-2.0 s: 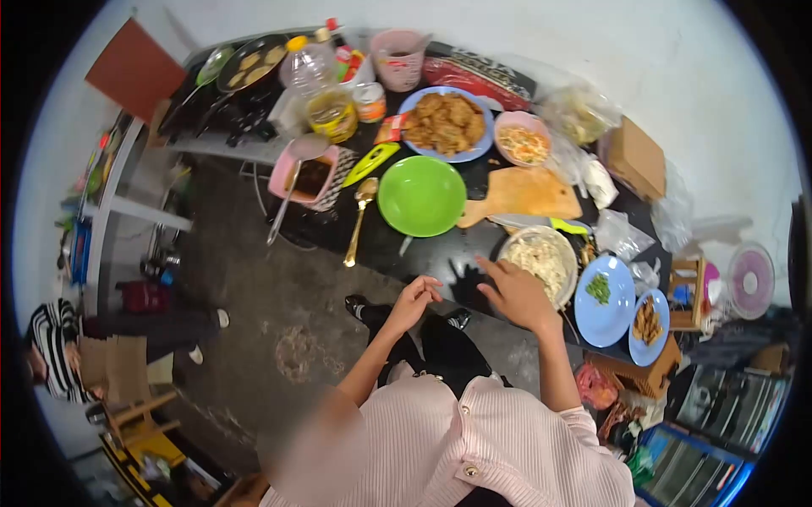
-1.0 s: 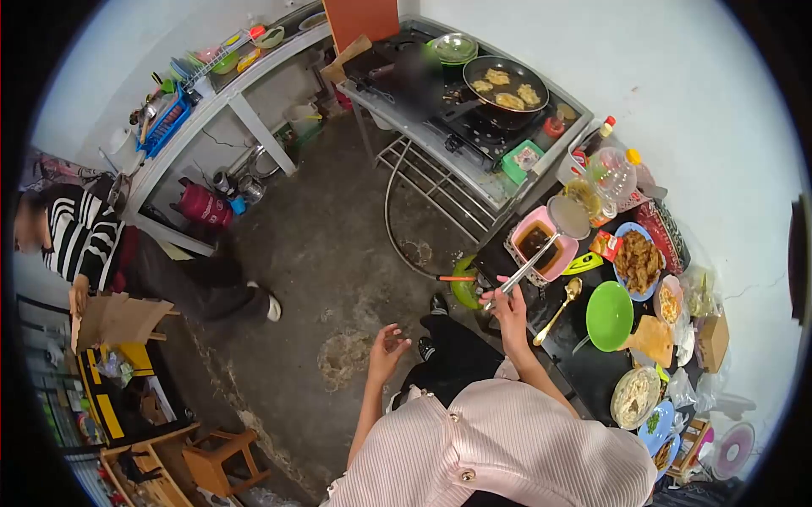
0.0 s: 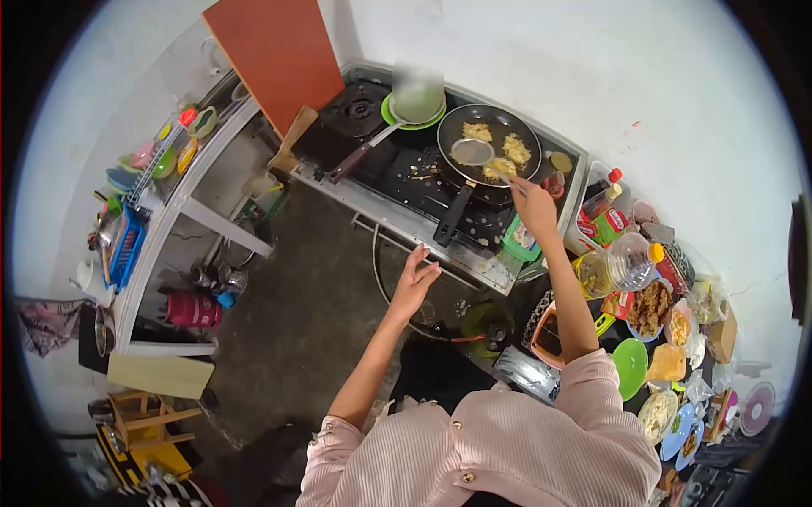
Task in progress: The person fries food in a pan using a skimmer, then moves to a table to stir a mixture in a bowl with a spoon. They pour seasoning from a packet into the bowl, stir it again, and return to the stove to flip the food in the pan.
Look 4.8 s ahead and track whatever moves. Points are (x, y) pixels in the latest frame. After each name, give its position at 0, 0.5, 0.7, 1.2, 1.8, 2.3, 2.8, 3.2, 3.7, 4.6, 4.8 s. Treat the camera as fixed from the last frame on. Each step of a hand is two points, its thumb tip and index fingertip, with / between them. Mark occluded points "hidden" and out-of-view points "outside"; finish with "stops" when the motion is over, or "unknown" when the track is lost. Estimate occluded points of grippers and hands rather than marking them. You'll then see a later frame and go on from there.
metal mesh skimmer: (488, 164) (495, 152) (492, 165) (529, 169) (526, 155) (523, 163) (489, 153) (495, 149) (508, 132) (528, 159) (537, 163)
left hand: (437, 269)/(421, 244) (441, 250)/(432, 232) (443, 247)/(433, 232) (444, 243)/(436, 230) (446, 253)/(436, 231) (441, 263)/(425, 228) (443, 269)/(428, 236) stops
right hand: (515, 186)/(514, 180) (522, 177)/(522, 172) (515, 183)/(516, 183) (550, 190)/(551, 185) (565, 188)/(558, 173) (553, 194)/(551, 185) (521, 184)/(519, 175) (529, 178)/(524, 170) (531, 159)/(532, 153) (553, 189)/(554, 181) (561, 191)/(561, 184)

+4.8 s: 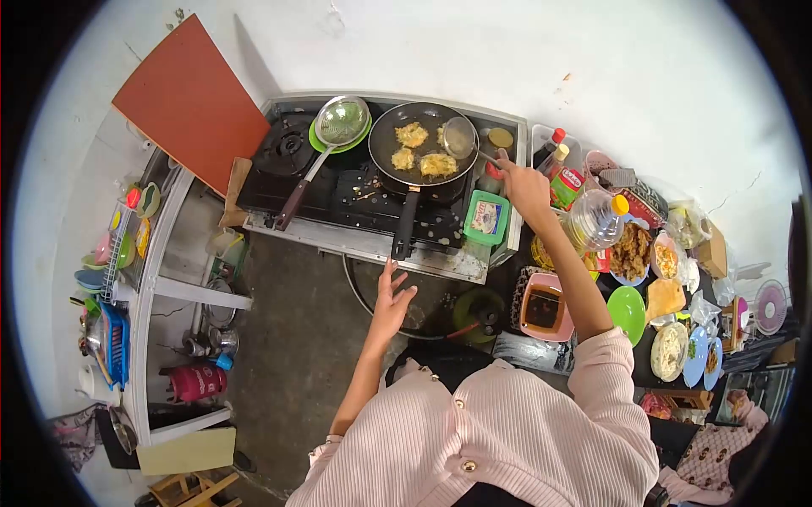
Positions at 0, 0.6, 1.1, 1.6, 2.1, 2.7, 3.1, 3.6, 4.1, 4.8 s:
metal mesh skimmer: (475, 148) (463, 154) (425, 139) (434, 117) (474, 133) (523, 143) (647, 318) (629, 322) stops
left hand: (412, 289)/(388, 258) (413, 289)/(388, 258) (412, 292)/(388, 260) (415, 293)/(388, 262) (413, 288)/(390, 256) (439, 323)/(436, 295) (502, 375)/(512, 359) (565, 428)/(574, 413) (618, 437)/(623, 420) (662, 366)/(657, 344)
right hand: (504, 172)/(503, 165) (494, 180)/(492, 172) (459, 164)/(456, 156) (462, 137)/(460, 128) (503, 161)/(499, 151) (580, 231)/(570, 215) (637, 373)/(637, 368) (616, 378)/(625, 367) (631, 417)/(638, 412) (697, 381)/(696, 373)

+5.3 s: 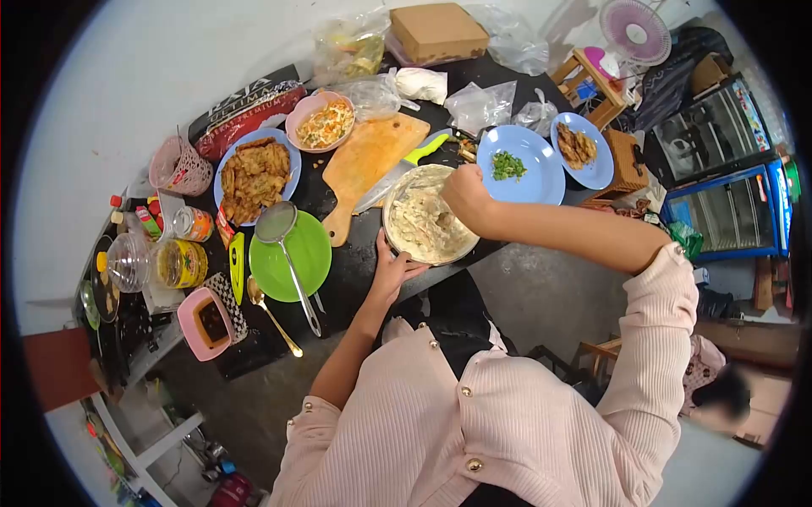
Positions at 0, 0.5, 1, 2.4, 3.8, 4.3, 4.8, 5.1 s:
metal mixing spoon: (448, 215) (471, 232) (441, 231) (453, 218) (442, 210) (460, 250) (449, 240) (438, 242)
left hand: (410, 253)/(387, 228) (414, 252)/(390, 224) (410, 254)/(387, 227) (409, 255)/(386, 224) (388, 260)/(377, 234) (387, 260)/(375, 232) (386, 258)/(369, 236) (384, 263)/(365, 242)
right hand: (465, 203)/(470, 204) (489, 220)/(485, 232) (469, 233)/(451, 237) (490, 243)/(472, 223) (465, 212)/(465, 211) (476, 241)/(466, 250) (484, 239)/(474, 235) (486, 255)/(463, 241)

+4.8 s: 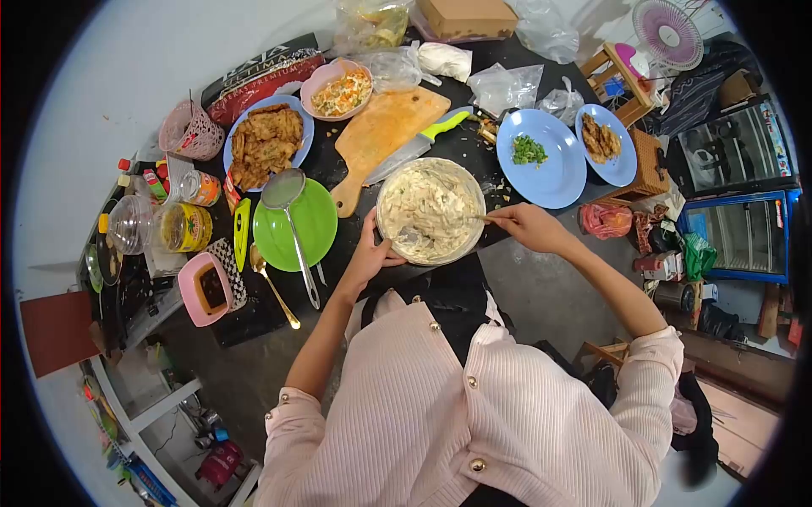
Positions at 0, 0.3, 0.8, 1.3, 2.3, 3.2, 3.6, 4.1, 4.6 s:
metal mesh skimmer: (292, 227) (292, 227) (290, 219) (363, 153) (377, 160) stops
green plastic bowl: (294, 224) (294, 224) (294, 224) (294, 224) (295, 224) (363, 188) (388, 176) (361, 180) (296, 217)
metal mixing spoon: (461, 219) (449, 221) (455, 206) (453, 218) (451, 189) (482, 197) (493, 202) (478, 217) (449, 221)
left hand: (393, 233)/(378, 209) (390, 238)/(373, 215) (302, 248)/(289, 242) (360, 193)/(355, 189) (300, 263)/(290, 263) (346, 231)/(326, 215) (366, 220)/(344, 200) (346, 224)/(333, 210) (299, 252)/(285, 246)
right hand: (498, 222)/(488, 218) (498, 239)/(476, 223) (505, 230)/(488, 211) (498, 233)/(484, 218) (497, 211)/(490, 202) (527, 224)/(522, 218) (536, 232)/(531, 226) (522, 237)/(517, 230) (492, 224)/(487, 220)

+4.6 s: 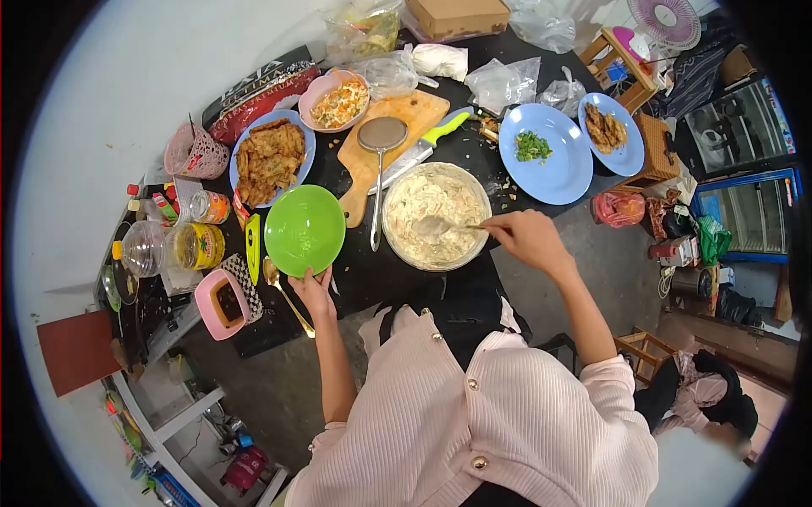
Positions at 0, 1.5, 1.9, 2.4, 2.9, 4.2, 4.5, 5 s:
metal mixing spoon: (453, 227) (451, 214) (452, 192) (458, 252) (453, 221) (457, 247) (453, 188) (486, 209)
left hand: (309, 265)/(296, 259) (404, 253)/(385, 229) stops
right hand: (496, 227)/(491, 223) (498, 220)/(474, 211) (464, 178)/(465, 174) (471, 247)/(462, 258) (494, 232)/(473, 229) (508, 266)/(482, 248) (491, 201)/(466, 188) (501, 195)/(491, 202)

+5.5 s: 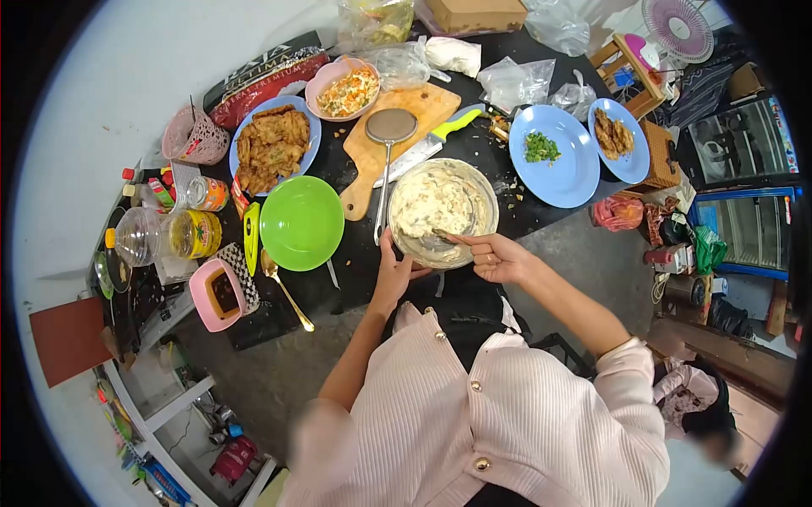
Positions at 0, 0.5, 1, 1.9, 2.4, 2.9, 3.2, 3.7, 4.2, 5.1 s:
metal mixing spoon: (445, 236) (487, 215) (463, 235) (468, 182) (461, 224) (490, 201) (490, 230) (451, 242) (467, 209) (462, 217)
right hand: (467, 237)/(449, 237) (516, 226)/(502, 218) (512, 267)/(488, 240) (489, 194)/(486, 191) (499, 210)/(481, 213) (514, 206)/(515, 200) (502, 222)/(502, 233) (484, 242)/(466, 244) (499, 231)/(485, 211) (485, 209)/(480, 218)

